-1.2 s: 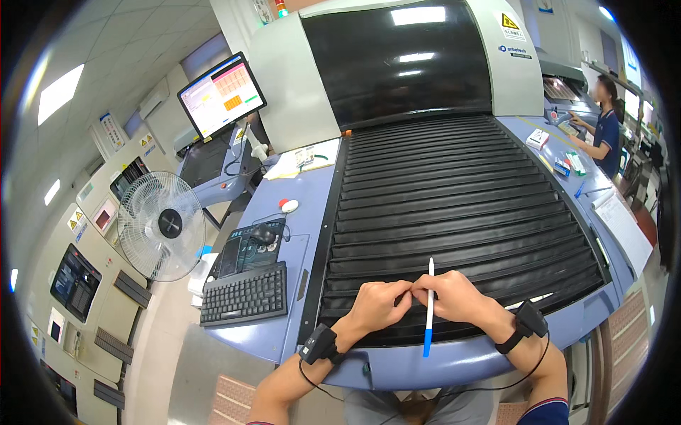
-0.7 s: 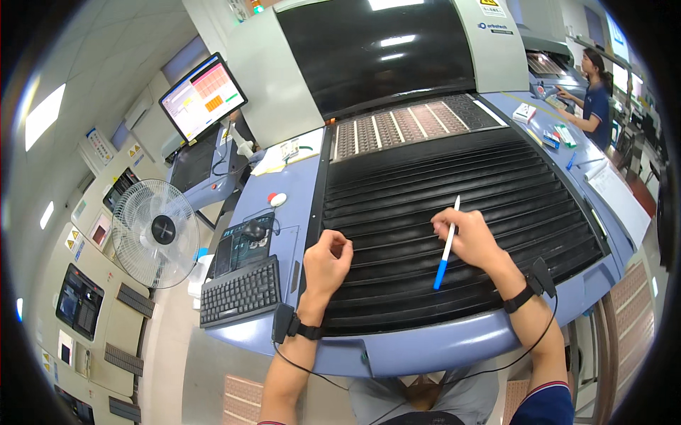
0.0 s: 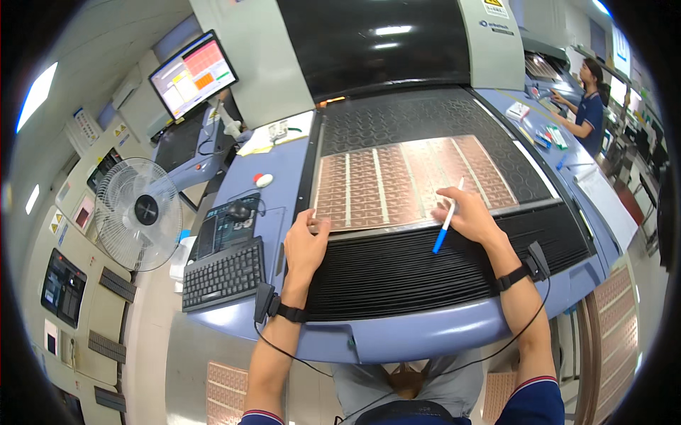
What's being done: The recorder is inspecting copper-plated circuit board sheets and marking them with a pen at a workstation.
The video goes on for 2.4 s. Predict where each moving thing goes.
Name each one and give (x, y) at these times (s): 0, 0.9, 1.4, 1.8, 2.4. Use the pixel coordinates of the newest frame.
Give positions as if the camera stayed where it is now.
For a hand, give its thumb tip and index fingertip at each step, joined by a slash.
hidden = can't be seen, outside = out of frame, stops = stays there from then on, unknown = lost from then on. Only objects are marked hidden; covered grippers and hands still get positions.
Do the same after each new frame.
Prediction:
white marker pen with blue cap: (448, 217) (481, 160) (444, 223) (450, 226) (445, 236)
copper-plated circuit board sheet: (410, 182) (429, 160) (407, 176) (412, 178) (408, 182)
left hand: (324, 222)/(310, 210) (336, 217)/(327, 199) (354, 235)/(342, 221) (344, 234)/(331, 222) (331, 235)/(321, 230)
right hand: (437, 213)/(439, 194) (458, 166)/(452, 168) (431, 212)/(438, 197) (440, 218)/(447, 210) (436, 231)/(443, 223)

